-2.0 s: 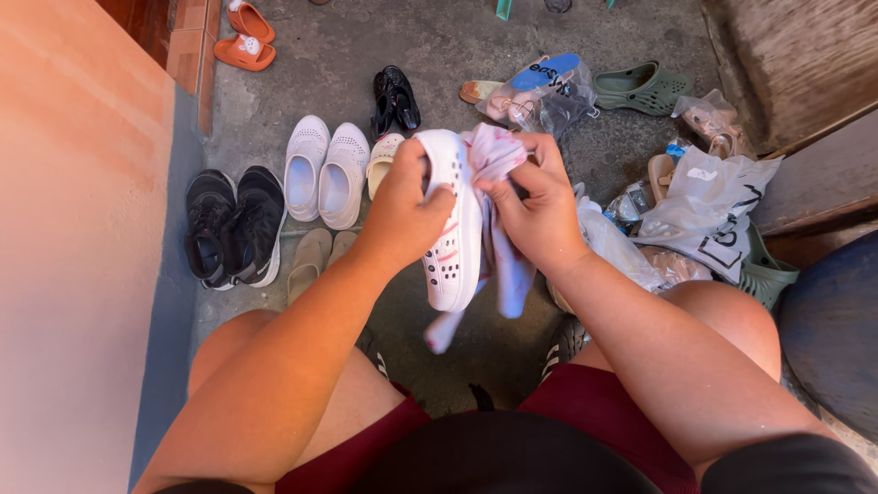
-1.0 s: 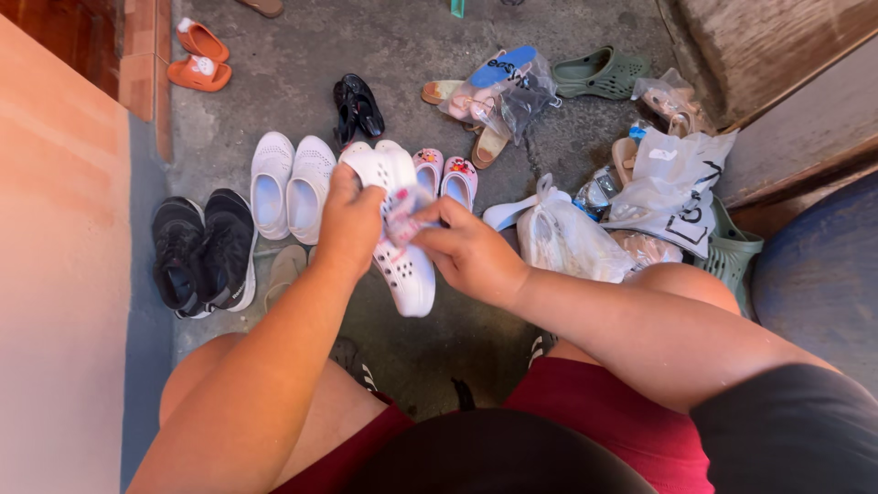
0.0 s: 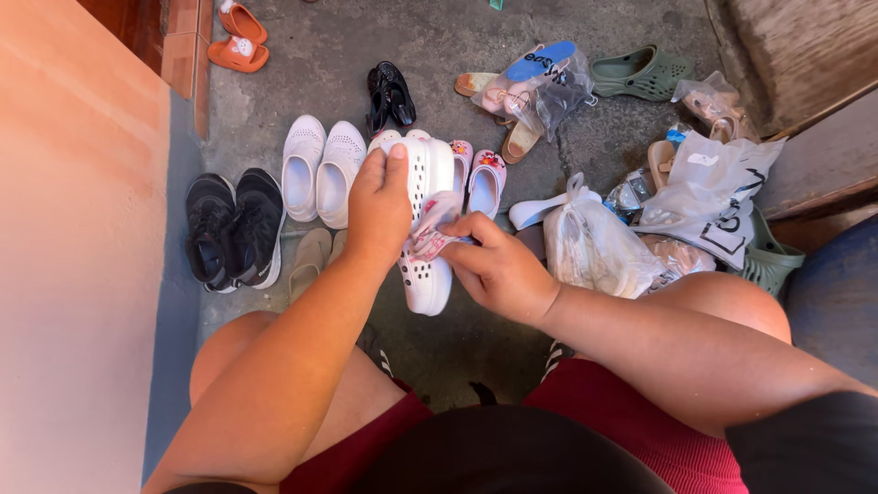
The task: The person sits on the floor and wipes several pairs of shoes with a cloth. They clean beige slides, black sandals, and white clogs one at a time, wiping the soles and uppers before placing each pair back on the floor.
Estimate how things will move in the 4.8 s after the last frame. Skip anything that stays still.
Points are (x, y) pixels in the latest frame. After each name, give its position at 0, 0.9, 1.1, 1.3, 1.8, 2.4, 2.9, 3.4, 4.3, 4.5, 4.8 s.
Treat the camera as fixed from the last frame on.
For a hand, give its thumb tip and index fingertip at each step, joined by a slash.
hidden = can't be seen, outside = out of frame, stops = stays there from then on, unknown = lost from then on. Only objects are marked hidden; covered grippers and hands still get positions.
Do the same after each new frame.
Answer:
white perforated shoe with pink stripes: (425, 222) (444, 239) (445, 245) (428, 208) (421, 199) (445, 191) (437, 166) (412, 163) (410, 142) (433, 150) (428, 159)
pink and lilac patterned cloth: (434, 228) (478, 186) (461, 172) (425, 241) (440, 239) (472, 215) (448, 205) (486, 192) (447, 156) (474, 192) (457, 224)
left hand: (401, 150)/(416, 157) (424, 155)/(461, 164) (417, 154)/(465, 159) (370, 135)/(439, 152) (404, 143)/(403, 133) (460, 215)/(455, 180) (441, 186)/(431, 163) (405, 142)/(399, 139) (418, 146)/(407, 121) (416, 174)/(411, 153) (432, 170)/(400, 147)
right hand: (457, 262)/(445, 253) (474, 186)/(472, 148) (463, 201)/(458, 172) (450, 274)/(431, 262) (480, 264)/(446, 255) (489, 175)/(480, 150) (469, 218)/(459, 203) (506, 162)/(499, 139) (448, 198)/(456, 165) (484, 161)/(490, 134) (467, 187)/(469, 174)

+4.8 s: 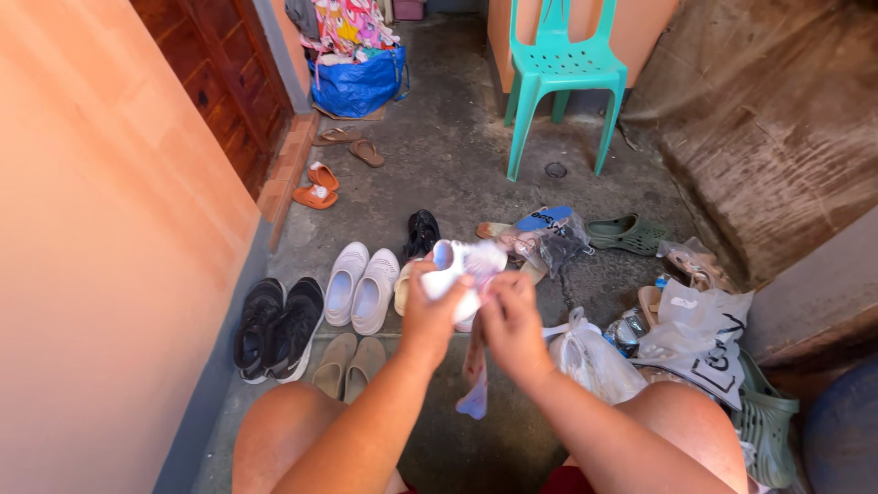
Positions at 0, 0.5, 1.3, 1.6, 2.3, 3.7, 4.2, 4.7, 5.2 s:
white perforated shoe with pink stripes: (462, 272) (475, 286) (470, 257) (469, 265) (470, 273) (468, 272) (468, 279) (464, 281) (462, 269)
pink and lilac patterned cloth: (480, 322) (497, 313) (461, 300) (496, 280) (477, 307) (480, 308) (521, 263) (486, 330) (517, 314)
left hand: (465, 279)/(443, 263) (466, 296)/(446, 262) (434, 272)/(444, 247) (441, 275)/(446, 248) (452, 286)/(453, 254) (437, 284)/(445, 255) (439, 284)/(443, 257) (438, 288)/(443, 259) (388, 257)/(424, 238)
right hand: (489, 294)/(491, 285) (516, 281)/(516, 273) (479, 308)/(466, 296) (496, 312)/(486, 302) (493, 296)/(489, 273) (485, 315)/(485, 302) (522, 294)/(510, 276) (527, 272)/(522, 259) (519, 273)/(526, 265)

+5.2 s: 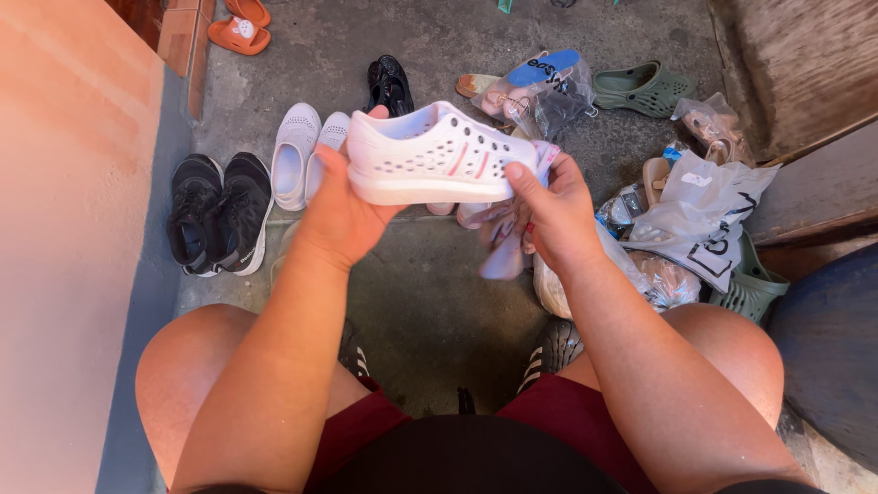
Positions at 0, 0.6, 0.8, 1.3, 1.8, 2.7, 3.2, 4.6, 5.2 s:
white perforated shoe with pink stripes: (439, 162) (392, 146) (429, 140) (447, 161) (462, 188) (458, 210) (412, 181) (387, 160) (379, 171)
pink and lilac patterned cloth: (510, 220) (483, 250) (449, 192) (450, 240) (492, 168) (480, 199) (432, 286) (442, 280) (440, 228)
left hand: (327, 149)/(383, 114) (344, 142)/(393, 125) (391, 154)/(436, 151) (408, 178)/(424, 156) (484, 238)/(439, 169) (487, 219)/(441, 185) (375, 151)/(431, 148) (324, 151)/(384, 124) (318, 174)/(371, 135)
right hand: (516, 167)/(526, 152) (493, 207)/(478, 210) (452, 243)/(433, 225) (463, 250)/(443, 238) (480, 180)/(486, 168) (475, 204)/(479, 194) (444, 288)/(424, 281) (455, 283)/(443, 271) (457, 260)/(444, 248)

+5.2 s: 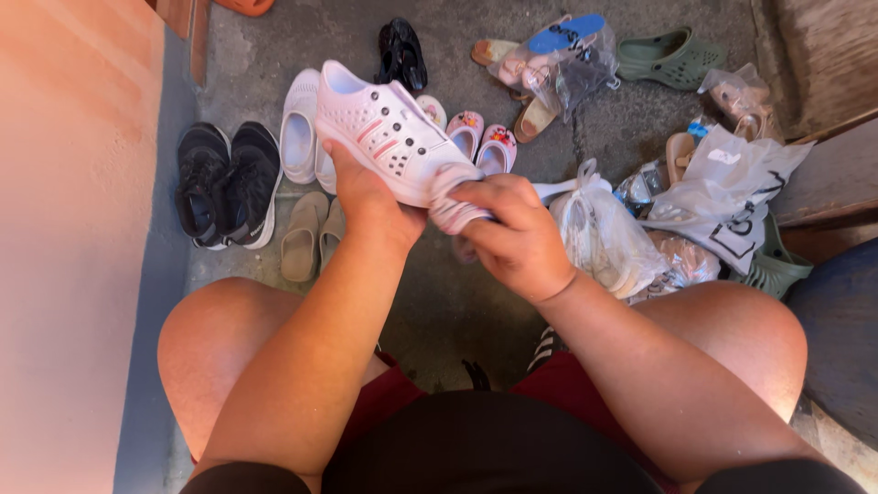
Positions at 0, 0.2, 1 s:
white perforated shoe with pink stripes: (391, 140) (385, 133) (429, 126)
pink and lilac patterned cloth: (456, 202) (476, 203) (459, 221)
left hand: (327, 141)/(384, 100) (319, 133)/(375, 98) (393, 138)/(410, 128)
right hand: (472, 236)/(460, 223) (501, 212)/(486, 199) (465, 226)/(460, 217)

